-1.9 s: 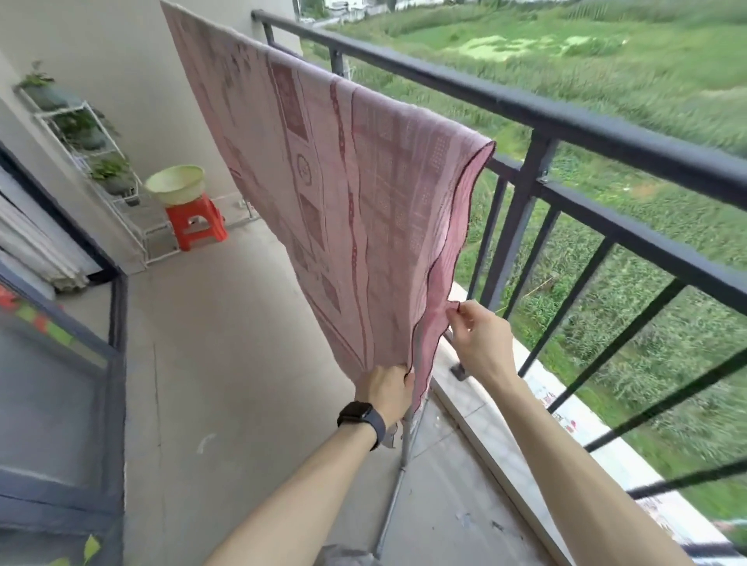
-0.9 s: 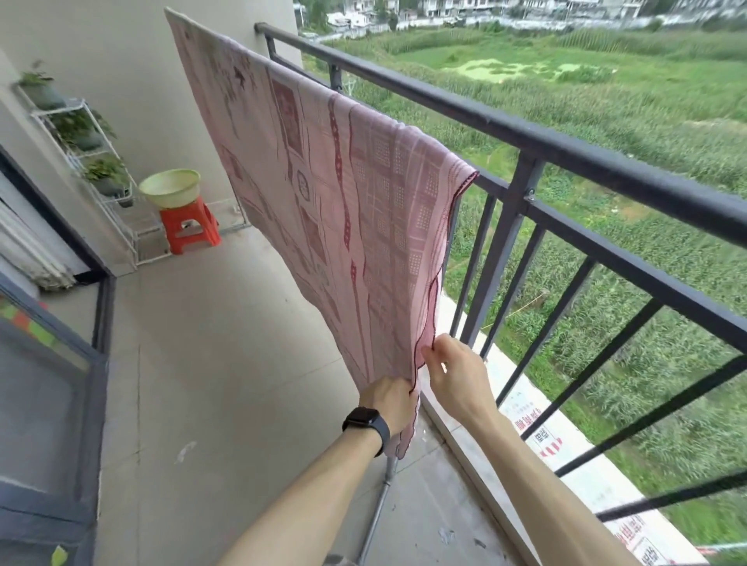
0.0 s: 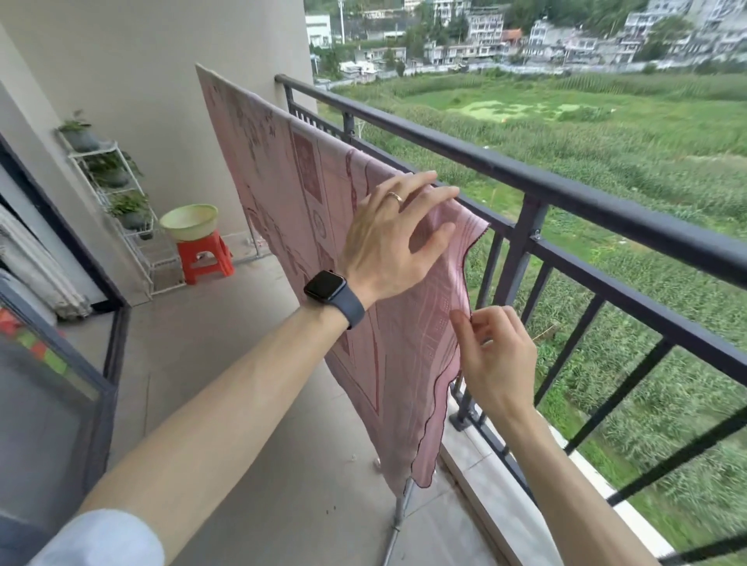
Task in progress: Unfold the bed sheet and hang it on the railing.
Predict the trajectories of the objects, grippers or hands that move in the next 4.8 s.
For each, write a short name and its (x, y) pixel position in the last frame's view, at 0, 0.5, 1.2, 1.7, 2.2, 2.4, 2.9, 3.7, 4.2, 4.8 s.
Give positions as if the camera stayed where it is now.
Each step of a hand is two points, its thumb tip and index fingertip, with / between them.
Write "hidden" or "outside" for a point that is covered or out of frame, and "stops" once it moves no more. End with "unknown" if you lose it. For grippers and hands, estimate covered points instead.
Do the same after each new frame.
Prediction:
pink patterned bed sheet: (356, 280) (347, 255) (399, 223) (399, 223) (399, 223) (399, 223) (399, 223) (203, 103) (203, 103) (194, 97)
left hand: (444, 224)/(449, 190) (410, 333)/(419, 288) (151, 286)/(157, 270) (66, 178)/(75, 165) (98, 153)/(104, 146) (115, 148)/(122, 142) (169, 100)/(176, 93) (213, 85)/(210, 69) (212, 80)/(212, 67) (201, 74)/(200, 70)
right hand: (458, 308)/(468, 328) (432, 342)/(446, 340) (189, 255)/(188, 249) (137, 173)/(139, 171) (155, 146)/(157, 142) (162, 139)/(165, 136) (189, 94)/(195, 90) (213, 83)/(214, 70) (211, 74)/(217, 70) (199, 72)/(206, 63)

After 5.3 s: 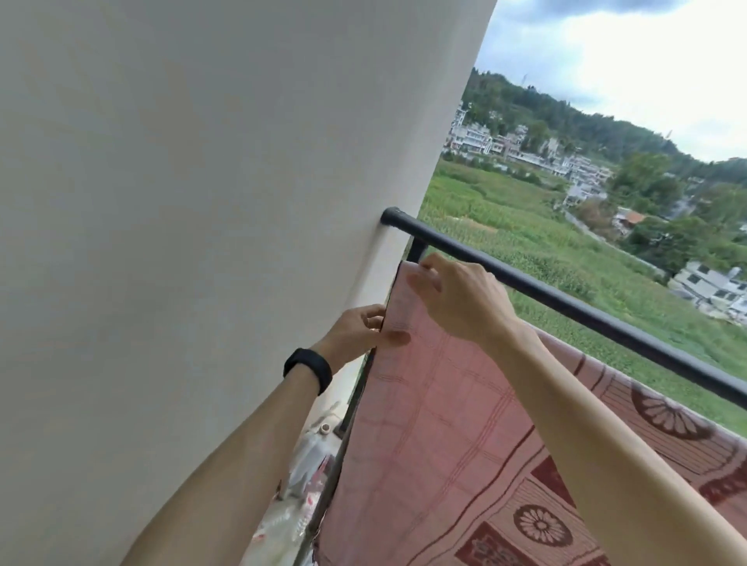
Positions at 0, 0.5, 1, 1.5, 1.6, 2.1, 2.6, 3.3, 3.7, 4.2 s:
pink patterned bed sheet: (490, 449) (465, 436) (461, 458) (460, 466) (464, 473) (460, 461) (536, 444) outside outside outside
left hand: (405, 342)/(403, 321) (388, 380)/(378, 355) (354, 459)/(361, 425) (319, 428)/(314, 436) (328, 469)/(319, 471) (348, 347)/(351, 347) (422, 251)/(422, 252) (479, 303)/(462, 300) outside unknown
right hand: (413, 270)/(421, 266) (396, 269)/(426, 291) (400, 266)/(425, 285) (395, 277)/(422, 277) (396, 277)/(423, 276) (400, 281)/(424, 256) (487, 309)/(495, 310) (700, 427)/(697, 426) outside unknown

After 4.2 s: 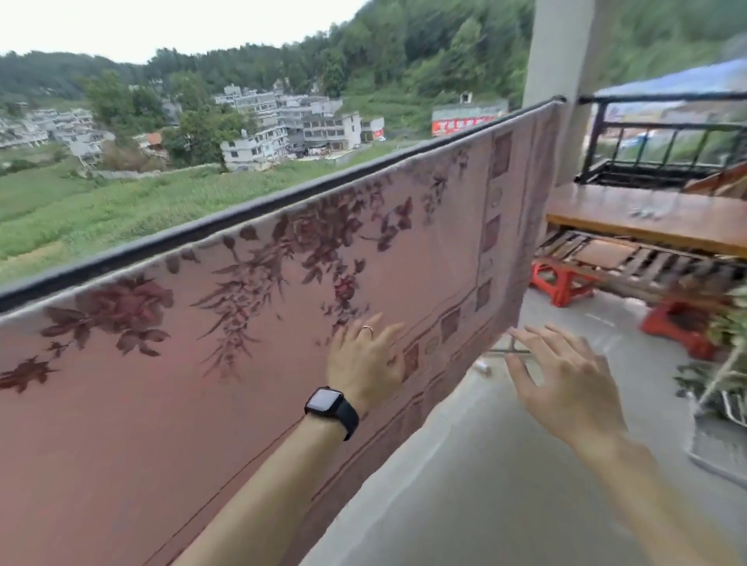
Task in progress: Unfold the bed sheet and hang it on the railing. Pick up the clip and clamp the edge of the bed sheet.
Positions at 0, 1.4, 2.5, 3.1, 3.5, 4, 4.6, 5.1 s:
pink patterned bed sheet: (280, 321) (280, 321) (280, 321) (280, 321) (280, 321) (280, 321) (280, 321) (507, 191)
white plastic clip: hidden (627, 209) (627, 209) (620, 201) (598, 171) (565, 165) (573, 159) (548, 114)
white plastic clip: hidden (640, 209) (640, 209) (640, 203) (607, 174) (567, 164) (548, 161) (540, 133)
left hand: (401, 354)/(402, 321) (626, 178)/(629, 173) (620, 200)/(617, 201) (618, 199)/(615, 202) (595, 169)/(599, 172) (568, 161)/(566, 163) (558, 150)/(558, 150) (537, 107)/(533, 110)
right hand: (516, 357)/(513, 339) (691, 176)/(693, 172) (651, 194)/(648, 198) (642, 202)/(644, 206) (613, 172)/(607, 174) (573, 163)/(567, 162) (557, 158)/(550, 158) (548, 131)/(544, 128)

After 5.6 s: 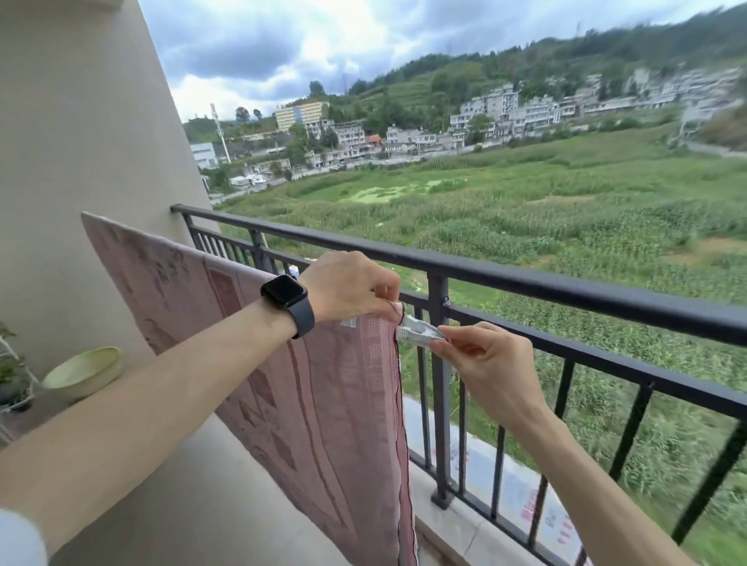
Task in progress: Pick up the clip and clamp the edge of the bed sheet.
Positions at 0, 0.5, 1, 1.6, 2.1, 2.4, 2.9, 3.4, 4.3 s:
pink patterned bed sheet: (298, 391) (283, 373) (315, 358) (315, 358) (347, 489) (348, 492) (335, 470) (335, 465) (345, 471)
white plastic clip: (348, 321) (331, 352) (349, 554) outside outside hidden hidden hidden hidden
white plastic clip: (420, 333) (395, 338) (395, 338) hidden hidden hidden hidden hidden hidden
left hand: (405, 314)/(388, 302) (366, 306)/(364, 304) outside outside outside outside outside outside outside
right hand: (436, 346)/(440, 329) (414, 361)/(429, 321) outside outside outside outside outside outside outside

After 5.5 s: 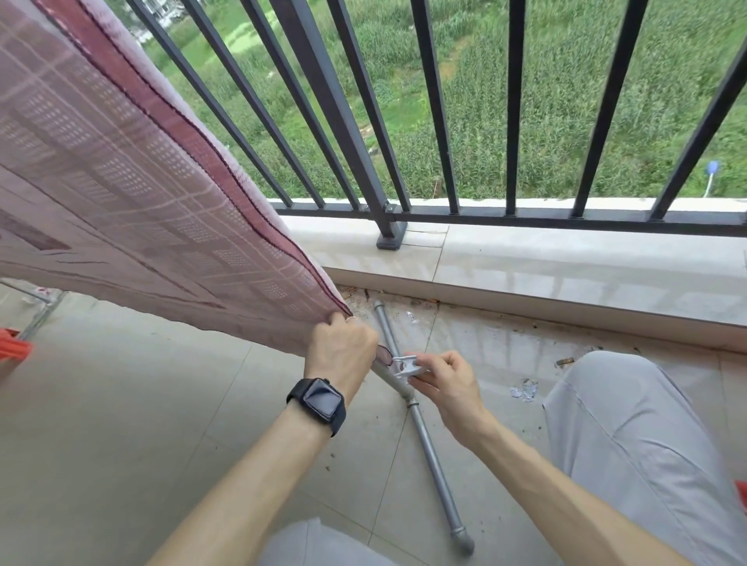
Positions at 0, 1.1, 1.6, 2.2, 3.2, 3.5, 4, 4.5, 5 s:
pink patterned bed sheet: (134, 210) (157, 211) (164, 202) (144, 145) stops
white plastic clip: (409, 366) (385, 347) (399, 333) hidden (364, 350) stops
left hand: (356, 355)/(349, 354) (382, 349)/(359, 335) (387, 341)/(372, 328) (542, 175)/(537, 179) unknown
right hand: (417, 357)/(429, 363) (388, 358)/(400, 345) (393, 340)/(392, 315) (726, 200)/(717, 182) unknown

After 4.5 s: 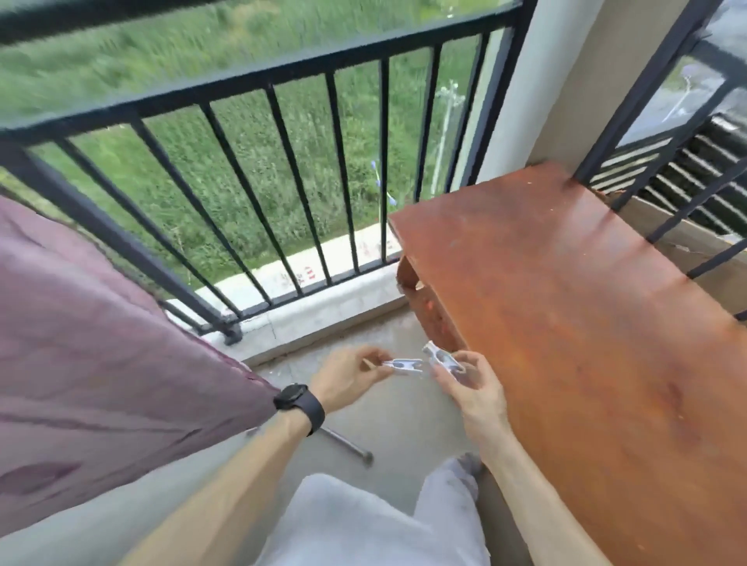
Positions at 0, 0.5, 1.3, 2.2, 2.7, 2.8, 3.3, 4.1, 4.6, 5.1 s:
white plastic clip: (404, 365) (188, 406) hidden hidden hidden hidden hidden hidden hidden hidden
white plastic clip: (445, 358) (228, 377) outside hidden hidden hidden hidden hidden hidden hidden
left hand: (393, 366)/(391, 361) (207, 406)/(209, 404) unknown
right hand: (433, 369)/(448, 362) (221, 395)/(236, 377) outside unknown

